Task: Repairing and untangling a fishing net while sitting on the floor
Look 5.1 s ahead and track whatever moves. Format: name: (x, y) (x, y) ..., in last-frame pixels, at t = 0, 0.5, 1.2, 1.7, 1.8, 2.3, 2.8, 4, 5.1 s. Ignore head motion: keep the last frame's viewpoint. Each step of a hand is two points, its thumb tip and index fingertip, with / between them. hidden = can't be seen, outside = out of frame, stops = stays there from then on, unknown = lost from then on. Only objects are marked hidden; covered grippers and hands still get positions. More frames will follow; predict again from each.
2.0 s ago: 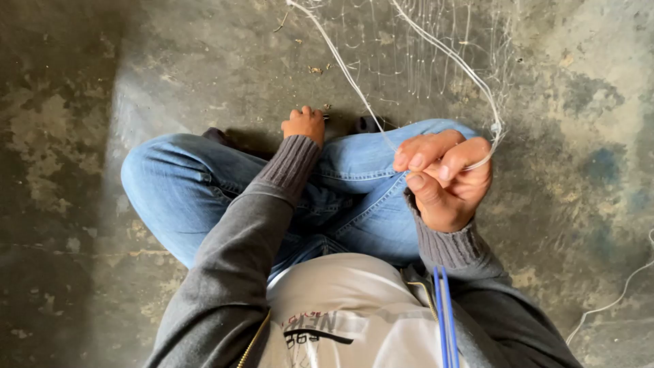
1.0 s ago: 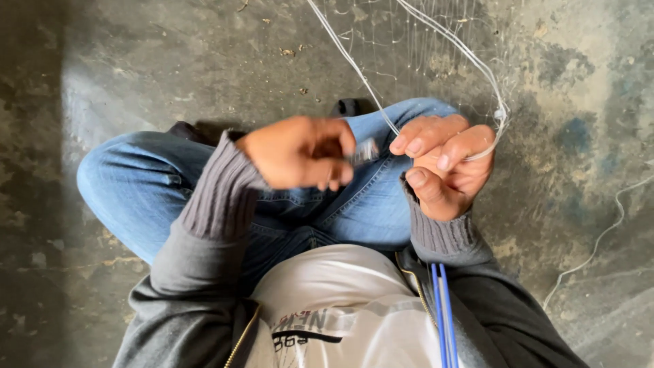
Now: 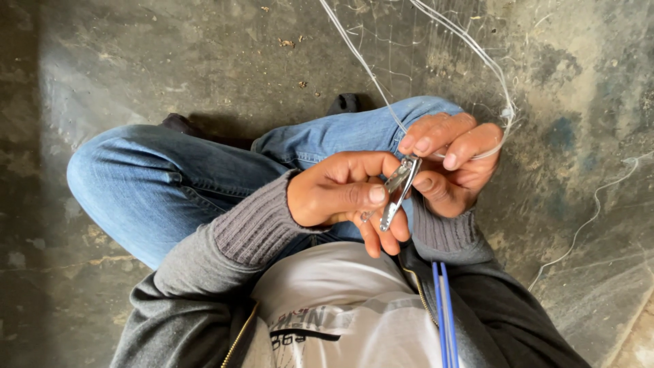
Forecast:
silver nail clipper: (401, 184) (396, 184) (384, 178) hidden hidden hidden (309, 175) stops
white fishing net with edge cord: (424, 66) (419, 67) (432, 63) (438, 52) (421, 35) outside outside outside outside
left hand: (383, 197)/(408, 199) (382, 194)/(404, 197) (382, 199)/(384, 179) (320, 159)/(326, 154) (326, 175)/(324, 154) (42, 51)/(93, 48) outside outside outside
right hand: (417, 177)/(457, 162) (416, 176)/(450, 161) (460, 168)/(467, 149) (490, 137)/(471, 124) (481, 114)/(460, 110) outside outside outside outside

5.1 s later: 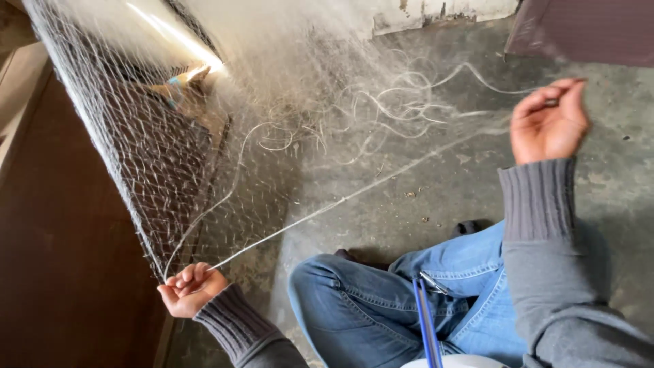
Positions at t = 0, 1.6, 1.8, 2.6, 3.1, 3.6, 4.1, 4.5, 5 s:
white fishing net with edge cord: (281, 123) (322, 93) (316, 103) (305, 124) (306, 125) (308, 119) (308, 117) (305, 119) (299, 120)
left hand: (162, 286)/(173, 284) (322, 205)/(353, 204) (323, 189)/(345, 190) (249, 225)/(260, 230) (252, 218)/(265, 221) (262, 213)/(274, 209) (283, 212)/(302, 217) (260, 221)/(271, 226) (244, 233)/(251, 234)
right hand: (575, 86)/(575, 81) (417, 145)/(411, 163) (396, 161)/(396, 180) (434, 142)/(427, 151) (436, 147)/(429, 155) (424, 148)/(416, 154) (398, 159)/(399, 157) (442, 131)/(443, 132) (416, 154)/(426, 136)

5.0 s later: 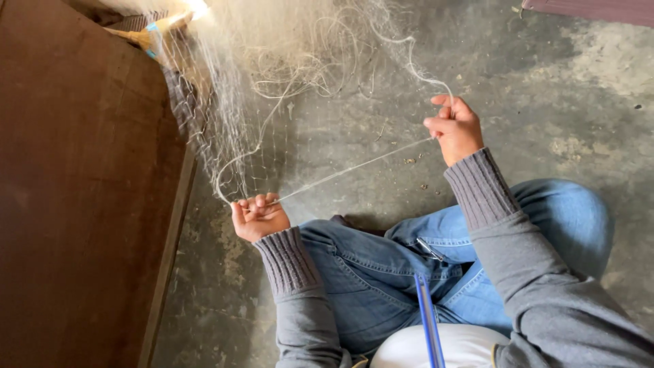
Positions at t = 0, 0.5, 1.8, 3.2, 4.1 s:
white fishing net with edge cord: (296, 77) (305, 85) (323, 78) (313, 82) (305, 83)
left hand: (236, 202)/(244, 203) (234, 202)/(246, 205) (267, 186)/(282, 192) (285, 180)/(297, 180) (245, 199)/(258, 201)
right hand: (424, 120)/(436, 100) (450, 97)/(457, 102) (451, 107)/(457, 107) (370, 165)/(377, 160) (421, 127)/(427, 125)

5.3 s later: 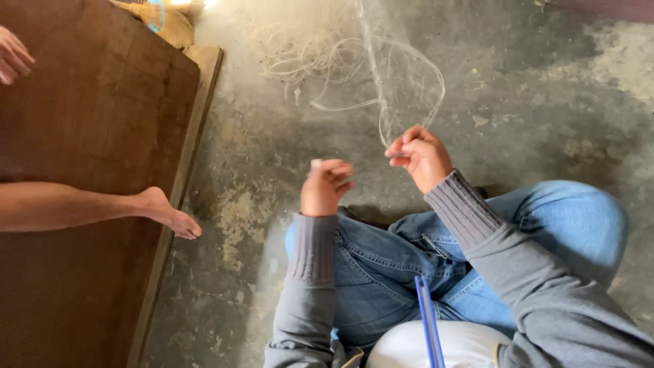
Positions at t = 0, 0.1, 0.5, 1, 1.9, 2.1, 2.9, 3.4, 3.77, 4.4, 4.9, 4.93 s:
white fishing net with edge cord: (342, 61) (339, 63) (333, 70) (330, 65) (322, 75) (317, 74) (313, 67) stops
left hand: (313, 162)/(335, 164) (333, 159)/(367, 161) (276, 168)/(284, 166) (280, 167)/(282, 162) (235, 189)/(240, 190) (232, 194)/(235, 195) (227, 200)/(233, 206) (230, 199)/(234, 200) (232, 197)/(235, 198) (233, 195)/(236, 197) stops
right hand: (400, 150)/(405, 145) (379, 171)/(380, 165) (434, 130)/(439, 124) (453, 120)/(461, 116) (475, 113)/(485, 111) (481, 112)/(492, 111) (497, 107)/(508, 108) (476, 97)/(492, 97) (453, 114)/(475, 119) (452, 123)/(464, 132) (457, 126)/(464, 134) (457, 127)/(464, 135)

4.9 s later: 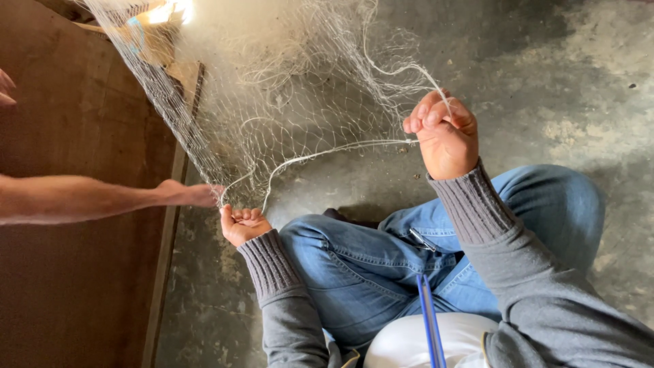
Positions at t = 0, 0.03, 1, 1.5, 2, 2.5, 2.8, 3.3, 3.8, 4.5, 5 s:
white fishing net with edge cord: (281, 77) (281, 77) (308, 67) (307, 74) (310, 75) (307, 78) (299, 76) (299, 83) (291, 84) (311, 76) (294, 72)
left hand: (225, 206)/(229, 211) (225, 205)/(230, 211) (332, 177)/(353, 183) (281, 187)/(299, 199) (263, 192)/(280, 209) (248, 198)/(267, 213) (238, 203)/(255, 214) (231, 205)/(244, 205) (225, 213)/(232, 208) (293, 180)/(301, 175) (282, 186)/(294, 188)
right hand: (427, 121)/(434, 127) (426, 122)/(434, 128) (373, 148)/(368, 170) (409, 118)/(400, 129) (424, 99)/(426, 107) (445, 86)/(437, 86) (440, 98)/(438, 95) (444, 112)/(438, 112) (437, 117)/(435, 121) (395, 160)/(403, 150) (415, 122)/(420, 120)

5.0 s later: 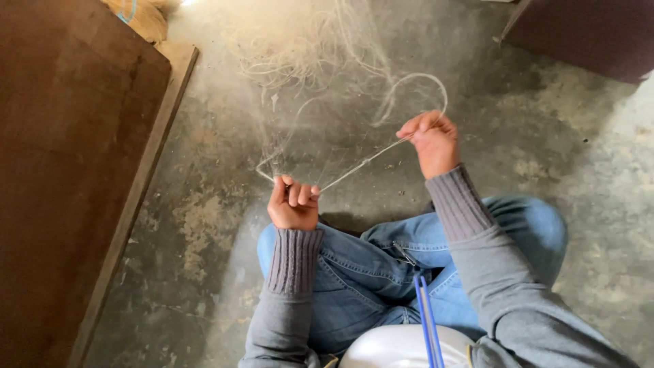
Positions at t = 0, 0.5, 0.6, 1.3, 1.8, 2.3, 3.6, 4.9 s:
white fishing net with edge cord: (312, 66) (323, 61) (325, 59) (325, 64) (322, 76) (326, 85) (343, 94) (311, 87)
left hand: (276, 178)/(289, 181) (276, 178)/(289, 181) (259, 180)/(273, 182) (265, 176)/(278, 175) (230, 192)/(241, 188) (223, 193)/(236, 184) (221, 191)/(232, 186) (292, 181)/(307, 177)
right hand: (418, 134)/(423, 133) (506, 99)/(506, 98) (523, 102)/(525, 101) (625, 60)/(614, 68) outside outside (646, 108)/(651, 117) (385, 150)/(356, 175)

